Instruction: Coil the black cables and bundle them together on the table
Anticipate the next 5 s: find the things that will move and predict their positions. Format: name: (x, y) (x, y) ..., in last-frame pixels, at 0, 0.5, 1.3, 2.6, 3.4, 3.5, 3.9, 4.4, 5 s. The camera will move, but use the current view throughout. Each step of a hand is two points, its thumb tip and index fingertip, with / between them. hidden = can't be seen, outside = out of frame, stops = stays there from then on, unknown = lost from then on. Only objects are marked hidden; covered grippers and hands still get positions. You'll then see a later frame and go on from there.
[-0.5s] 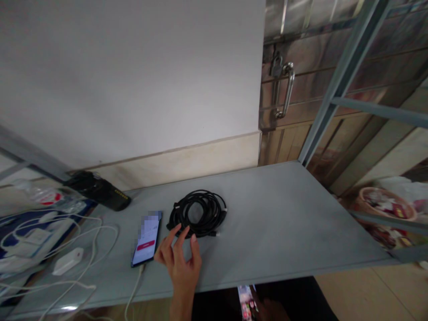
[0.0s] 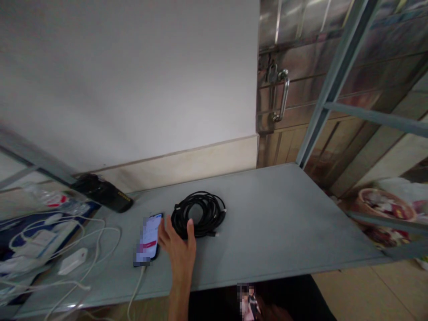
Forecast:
black cable: (197, 217) (236, 211) (254, 212) (256, 214) (254, 209) (252, 204) (246, 201) stops
coiled black cable bundle: (199, 214) (236, 209) (255, 209) (256, 211) (256, 207) (254, 202) (246, 200) stops
left hand: (191, 222)/(172, 214) (228, 214)/(214, 201) (240, 209)/(235, 197) (213, 199)/(220, 197) (219, 187)/(224, 187) (222, 188)/(225, 185) (240, 186)/(229, 177) (233, 195)/(233, 183) (205, 180)/(212, 178)

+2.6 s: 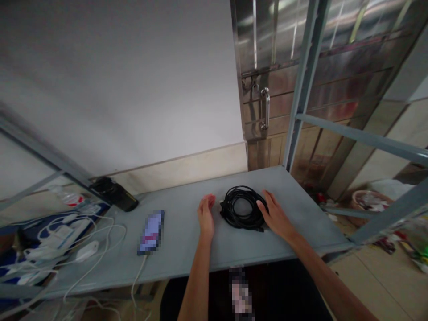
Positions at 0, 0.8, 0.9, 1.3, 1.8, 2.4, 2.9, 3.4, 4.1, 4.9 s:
black cable: (243, 210) (242, 206) (241, 203) (236, 200) stops
coiled black cable bundle: (244, 209) (243, 204) (242, 200) (235, 199) stops
left hand: (205, 197)/(213, 196) (211, 187)/(216, 187) (213, 188)/(217, 186) (230, 187)/(222, 179) (224, 194)/(224, 184) (199, 181)/(205, 180) (192, 184)/(200, 181) (187, 185)/(195, 182) stops
right hand: (259, 202)/(260, 190) (242, 225)/(239, 212) (241, 221)/(237, 209) (235, 207)/(236, 195) (235, 201)/(242, 200) (262, 169)/(256, 183) (268, 168)/(269, 186) (268, 167)/(270, 186) (265, 168)/(267, 186) (263, 168)/(267, 186)

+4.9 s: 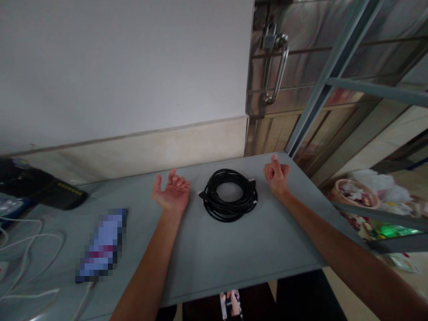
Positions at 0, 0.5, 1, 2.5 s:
black cable: (229, 196) (229, 196) (228, 194) (331, 158)
left hand: (159, 176)/(171, 171) (160, 176)/(173, 171) (162, 173)/(174, 170) (174, 181)/(186, 191)
right hand: (275, 154)/(274, 178) (265, 164)/(266, 180) (224, 222)/(228, 206) (374, 162)/(328, 179)

